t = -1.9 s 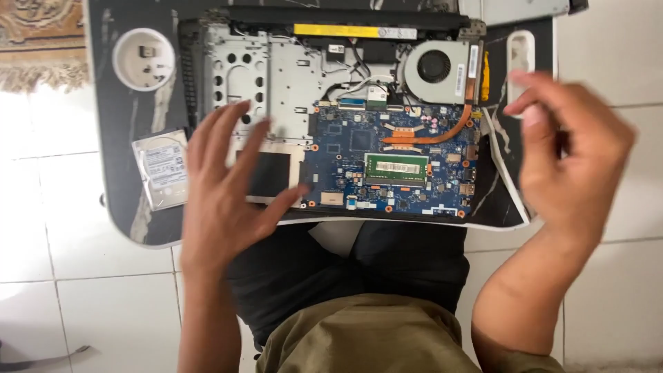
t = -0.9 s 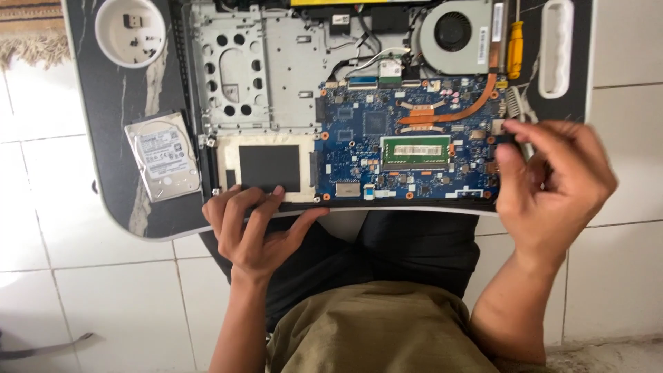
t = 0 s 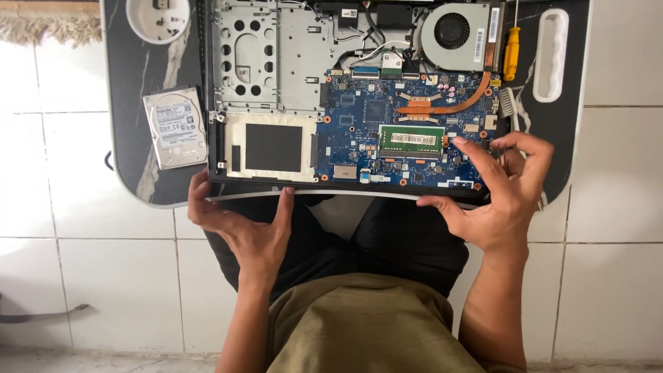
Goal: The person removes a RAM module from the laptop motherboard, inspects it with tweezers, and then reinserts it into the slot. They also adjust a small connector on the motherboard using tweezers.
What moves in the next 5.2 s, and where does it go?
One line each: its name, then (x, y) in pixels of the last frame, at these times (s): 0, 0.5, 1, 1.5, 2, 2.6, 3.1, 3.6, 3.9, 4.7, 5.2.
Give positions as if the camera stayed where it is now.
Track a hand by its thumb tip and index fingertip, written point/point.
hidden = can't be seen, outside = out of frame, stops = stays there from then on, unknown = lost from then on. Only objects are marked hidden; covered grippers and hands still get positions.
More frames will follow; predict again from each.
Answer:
opened laptop with blue motherboard: (354, 85) (353, 88) (349, 95) (345, 90) (337, 84) (346, 88) (343, 88) (323, 83) stops
left hand: (286, 186)/(210, 186) (278, 183)/(201, 167) (279, 193)/(208, 170) (282, 192)/(209, 171) (287, 201)/(211, 178) (308, 212)/(311, 208) (329, 226)/(319, 192) (323, 225)/(326, 201) (321, 208)/(321, 199) (301, 158)/(292, 139) (307, 164)/(298, 147)
right hand: (413, 197)/(460, 140) (462, 184)/(469, 136) (461, 177)/(483, 136) (462, 181)/(482, 136) (459, 181)/(475, 139) (473, 187)/(474, 138) (468, 189)/(473, 141) (441, 198)/(442, 143) (340, 128)/(343, 67) (381, 97)/(374, 88) (358, 111)/(356, 109)

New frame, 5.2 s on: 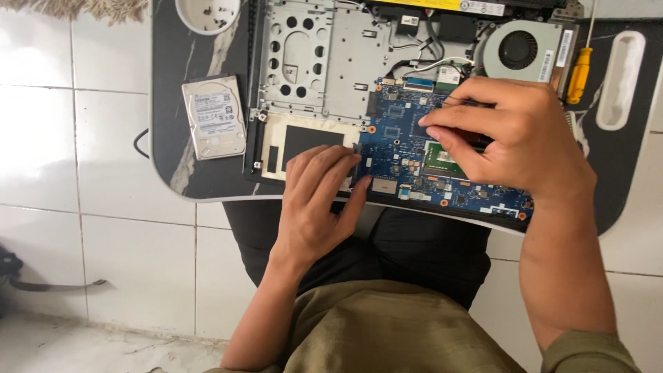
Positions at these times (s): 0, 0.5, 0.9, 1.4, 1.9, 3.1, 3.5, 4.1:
metal tweezers: hidden hidden hidden hidden hidden (481, 28) (457, 74) (453, 81)
left hand: (367, 177)/(361, 159) (364, 181)/(355, 154) (375, 179)/(367, 135) (376, 174)/(367, 141) (380, 176)/(369, 138) (363, 173)/(356, 177) (368, 175)/(363, 149) (369, 185)/(373, 144)
right hand: (427, 127)/(426, 124) (393, 113)/(382, 96) (413, 88)/(401, 76) (414, 80)/(399, 75) (422, 63)/(414, 53) (514, 26)/(507, 21) (495, 23)/(475, 47) (492, 27)/(464, 40)

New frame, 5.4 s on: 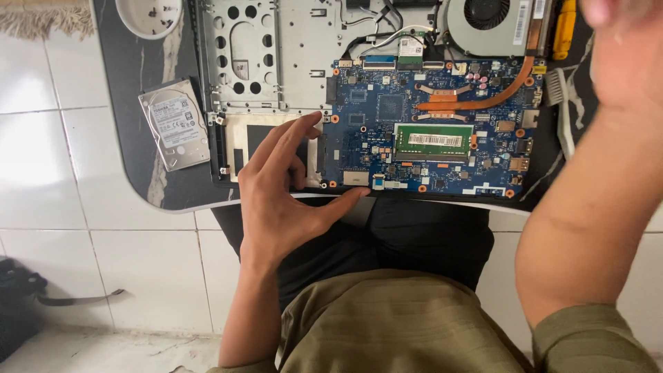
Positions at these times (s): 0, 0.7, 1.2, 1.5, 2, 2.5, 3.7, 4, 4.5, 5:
metal tweezers: hidden (561, 171) (564, 179) (561, 180) (565, 180) (567, 181) (566, 184) (562, 183) (490, 201) hidden
left hand: (364, 184)/(319, 117) (393, 187)/(321, 105) (390, 183)/(326, 108) (393, 184)/(326, 111) (396, 191)/(324, 131) (400, 192)/(329, 141) (399, 193)/(333, 149) (383, 191)/(331, 152) (345, 169)/(323, 125) (339, 175)/(306, 136)

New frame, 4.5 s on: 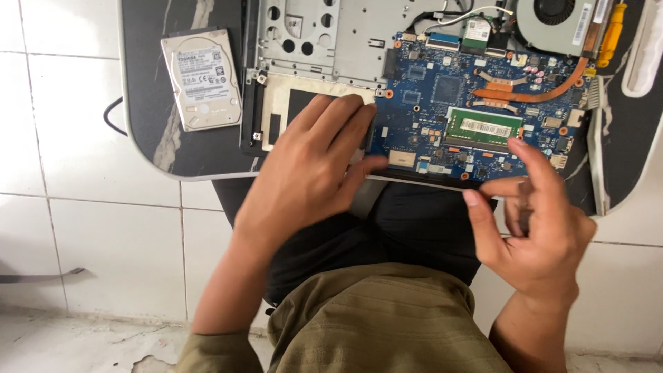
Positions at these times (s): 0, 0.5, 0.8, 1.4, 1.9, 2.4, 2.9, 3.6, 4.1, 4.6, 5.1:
opened laptop with blue motherboard: (416, 58) (416, 58) (416, 58) (416, 58) (416, 58) (416, 58) (416, 58) (416, 58) (456, 130) (437, 110) (430, 111)
metal tweezers: (525, 207) hidden hidden hidden hidden hidden (460, 170) (503, 179) outside (594, 31) (607, 26)
perforated metal drive bracket: (298, 17) (298, 17) (298, 17) (298, 17) (317, 18) (317, 77) (336, 85) (338, 95) stops
left hand: (391, 162)/(372, 112) (382, 168)/(352, 122) (382, 171)/(346, 137) (345, 153)/(310, 119) (355, 57)/(282, 41) (345, 113)/(276, 79) (363, 119)/(289, 82) (325, 15)/outside (342, 18)/outside outside outside
right hand: (472, 187)/(512, 147) (425, 180)/(429, 156) (419, 180)/(428, 159) (416, 179)/(431, 159) (421, 185)/(431, 163) (419, 181)/(431, 165) (418, 176)/(428, 168) (457, 203)/(458, 177) outside (566, 21)/outside (615, 18)/(577, 4)

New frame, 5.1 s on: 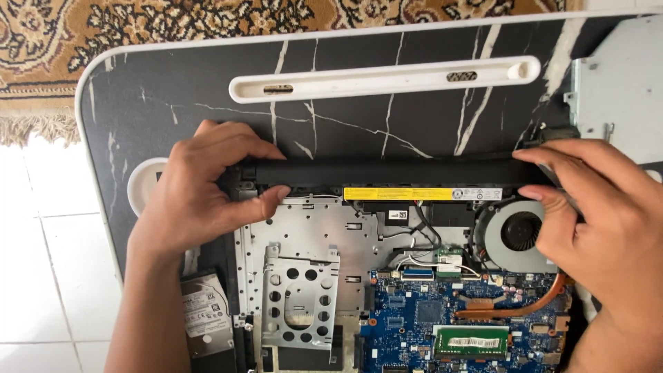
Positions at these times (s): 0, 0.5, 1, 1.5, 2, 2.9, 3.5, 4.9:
opened laptop with blue motherboard: (399, 278) (404, 269) (407, 267) (406, 270) (399, 273) (399, 269) (390, 269) (383, 269)
metal tweezers: (554, 181) (568, 173) (581, 172) (552, 225) (507, 306) (467, 304) (441, 299) (413, 276)
left hand: (289, 193)/(281, 164) (279, 192)/(285, 157) (287, 179)/(282, 155) (296, 198)/(286, 156) (298, 186)/(281, 154) (301, 184)/(283, 155) (294, 181)/(281, 156) (317, 193)/(301, 155)
right hand: (560, 176)/(524, 157) (574, 168)/(529, 148) (563, 176)/(534, 142) (558, 172)/(554, 139) (517, 321)/(459, 301) (436, 276)/(429, 298) (415, 265)/(404, 288) (399, 256)/(385, 272)

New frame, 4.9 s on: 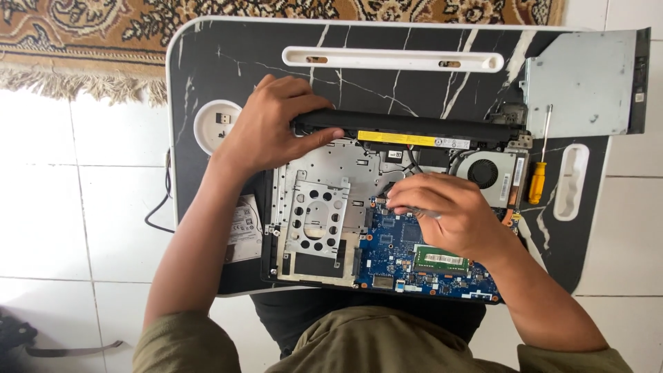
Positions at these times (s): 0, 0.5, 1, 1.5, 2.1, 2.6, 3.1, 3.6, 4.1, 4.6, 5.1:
opened laptop with blue motherboard: (392, 205) (386, 206) (381, 204) (395, 195) (416, 210) (431, 221) stops
metal tweezers: (416, 210) (418, 212) (439, 203) (506, 164) (559, 144) (532, 114) (517, 100) (521, 102) (519, 103) (533, 101) (484, 144)
left hand: (342, 137)/(330, 108) (342, 137)/(329, 112) (339, 134)/(326, 109) (337, 121)/(327, 93) (334, 126)/(326, 85) (399, 196)/(396, 188) (393, 193)/(393, 191) (384, 186)/(386, 187) (485, 241)/(476, 212) (476, 232)/(474, 212) (465, 230)/(456, 203)
right hand: (405, 196)/(393, 205) (402, 197)/(396, 208) (410, 199)/(407, 204) (466, 177)/(474, 167) (563, 123)/(553, 125) (495, 119)/(497, 128) (499, 112)/(507, 123) (499, 114)/(508, 122) (504, 112)/(510, 121) (522, 111)/(517, 118) (480, 175)/(471, 178)

